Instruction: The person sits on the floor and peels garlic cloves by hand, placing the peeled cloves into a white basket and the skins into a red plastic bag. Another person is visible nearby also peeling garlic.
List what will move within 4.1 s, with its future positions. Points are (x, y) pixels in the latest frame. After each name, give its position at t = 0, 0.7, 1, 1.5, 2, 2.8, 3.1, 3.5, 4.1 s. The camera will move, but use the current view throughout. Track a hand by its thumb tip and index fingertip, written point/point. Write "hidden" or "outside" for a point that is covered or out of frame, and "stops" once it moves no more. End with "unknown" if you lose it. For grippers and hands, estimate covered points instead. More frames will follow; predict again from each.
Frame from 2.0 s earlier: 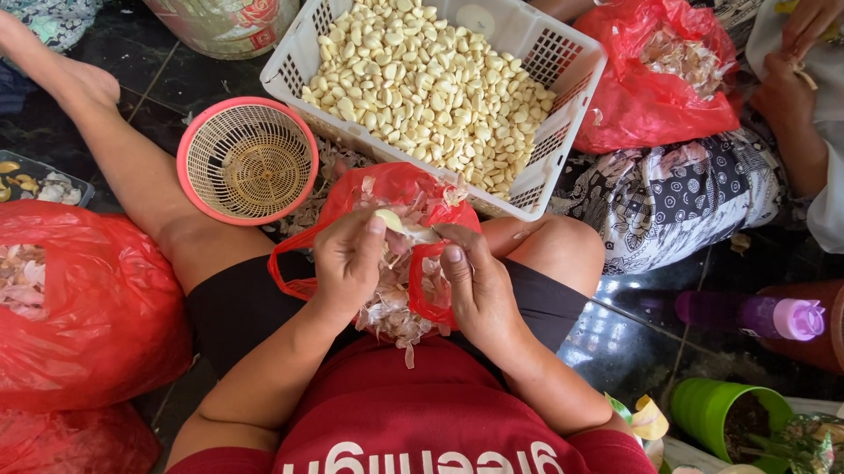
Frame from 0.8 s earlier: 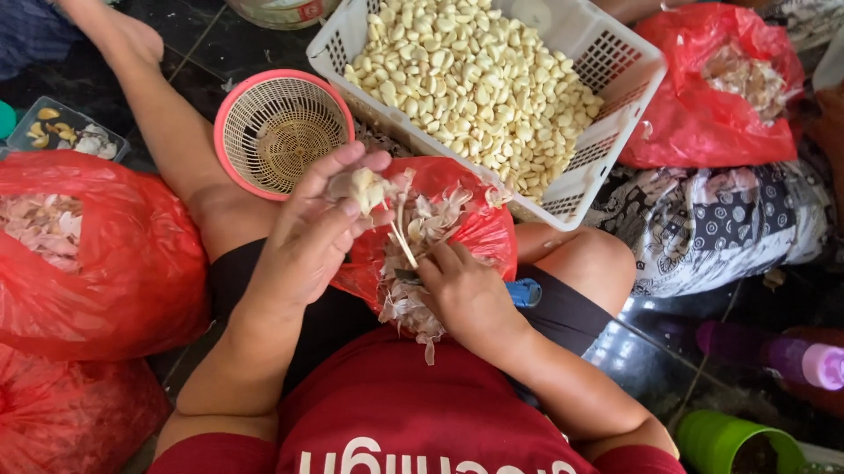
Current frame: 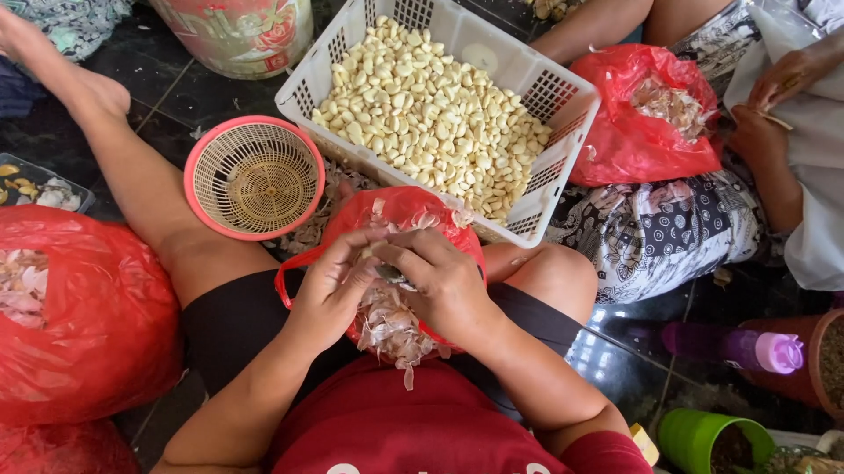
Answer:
blue-handled knife: (396, 275) (457, 266) (438, 282) (418, 278) hidden hidden hidden hidden hidden
garlic clove cluster with stem: (374, 255) (345, 247) (400, 262) (386, 265) (374, 269) (381, 261) stops
left hand: (374, 260)/(387, 232) (327, 232)/(353, 226) (414, 271)/(412, 251) (391, 268)/(395, 252) (393, 267)/(393, 259) (399, 278)/(401, 252) (393, 280)/(397, 255) (398, 269)/(398, 243) (401, 277)/(395, 259)
right hand: (376, 276)/(370, 255) (432, 227)/(429, 225) (419, 249)/(409, 254) (435, 275)/(405, 255) (429, 271)/(405, 255) (433, 253)/(417, 245) (450, 235)/(433, 231) (427, 265)/(417, 246) (424, 265)/(403, 252)

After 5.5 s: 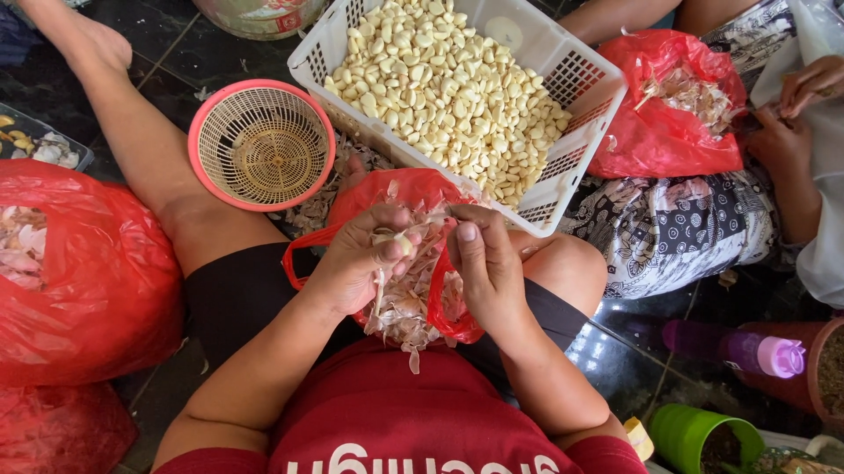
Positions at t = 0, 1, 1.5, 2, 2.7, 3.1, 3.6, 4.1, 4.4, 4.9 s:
blue-handled knife: hidden hidden hidden hidden hidden (491, 242) (450, 280) (440, 270) hidden hidden
garlic clove cluster with stem: (397, 244) (392, 243) (384, 249) (362, 23) hidden hidden hidden hidden hidden hidden
small garlic clove: hidden hidden hidden hidden (431, 85) (454, 171) (426, 239) (424, 246) (428, 246) (407, 227)
left hand: (402, 247)/(405, 219) (401, 245)/(399, 236) (402, 273)/(416, 196) (391, 30)/(393, 20) (429, 98)/(434, 76) (453, 191)/(463, 161) (441, 255)/(428, 228) (430, 255)/(420, 240) (431, 253)/(424, 242) (402, 237)/(414, 217)
right hand: (470, 232)/(448, 215) (423, 270)/(410, 243) (474, 222)/(462, 201) (433, 274)/(413, 257) (457, 258)/(429, 248) (503, 230)/(475, 209) (464, 250)/(430, 234) (456, 268)/(431, 247) (449, 264)/(435, 238) (497, 240)/(476, 228)

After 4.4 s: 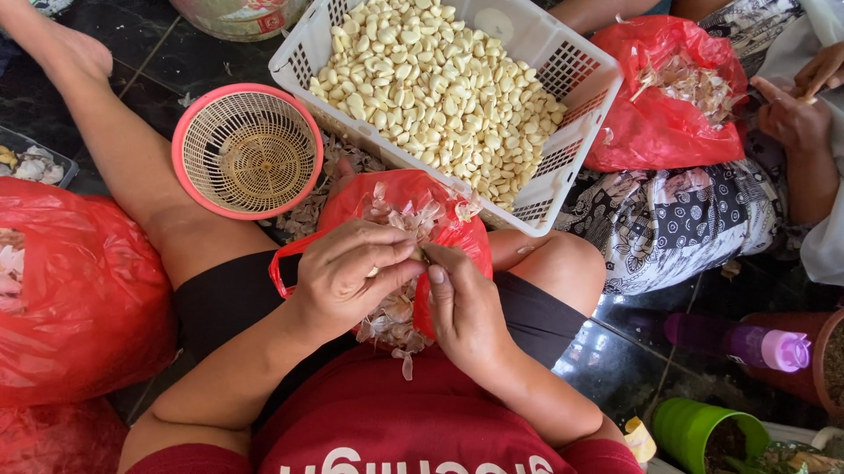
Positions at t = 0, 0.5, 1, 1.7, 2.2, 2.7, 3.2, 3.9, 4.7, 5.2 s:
small garlic clove: (415, 253) (394, 234) (391, 102) hidden hidden hidden hidden hidden hidden hidden
plump garlic clove: hidden hidden hidden (377, 201) (387, 219) (394, 224) (403, 237) (408, 244) (373, 255) (377, 252)
left hand: (418, 261)/(410, 250) (389, 244)/(400, 224) (394, 118)/(365, 28) (385, 215)/(378, 190) (394, 243)/(385, 197) (403, 252)/(390, 209) (408, 258)/(391, 231) (385, 250)/(405, 236) (417, 263)/(411, 249) (408, 261)/(422, 239)
right hand: (439, 271)/(424, 243) (488, 244)/(466, 231) (447, 275)/(425, 258) (490, 263)/(468, 224) (425, 254)/(423, 208) (428, 241)/(416, 198) (427, 237)/(410, 214) (438, 228)/(414, 238) (441, 254)/(425, 238) (435, 250)/(419, 240)

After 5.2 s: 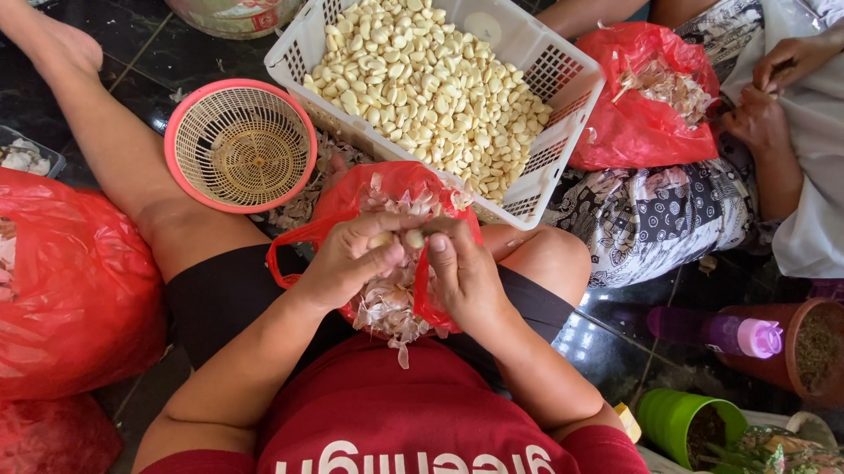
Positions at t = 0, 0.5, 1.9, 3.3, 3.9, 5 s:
plump garlic clove: (381, 241) (378, 244) (361, 245) (361, 255) hidden (410, 226)
small garlic clove: (413, 240) (405, 243) (394, 240) (396, 254) (377, 227) hidden
left hand: (411, 250)/(424, 228) (417, 261)/(423, 229) (398, 257)/(395, 223) (395, 268)/(398, 245) (377, 229)/(388, 213) (407, 237)/(409, 162)
right hand: (437, 240)/(421, 230) (428, 250)/(413, 237) (425, 250)/(407, 223) (433, 263)/(410, 248) (443, 256)/(422, 238) (453, 241)/(421, 217)

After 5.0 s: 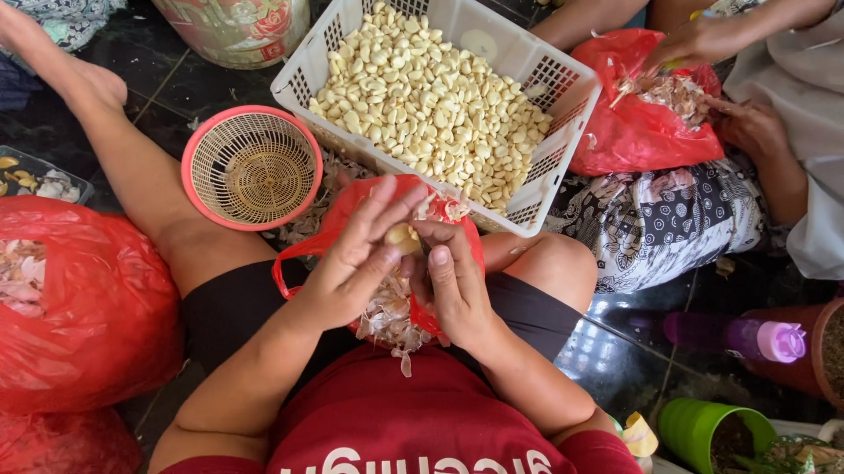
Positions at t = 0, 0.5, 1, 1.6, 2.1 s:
plump garlic clove: (401, 238) (400, 248) (404, 263) (400, 243) (405, 248)
left hand: (397, 248)/(395, 178) (404, 257)/(400, 228) (399, 268)/(392, 257) (402, 259)/(392, 230) (398, 265)/(398, 233)
right hand: (443, 250)/(414, 229) (427, 269)/(421, 245) (452, 244)/(435, 228) (437, 270)/(428, 248) (430, 271)/(421, 245)

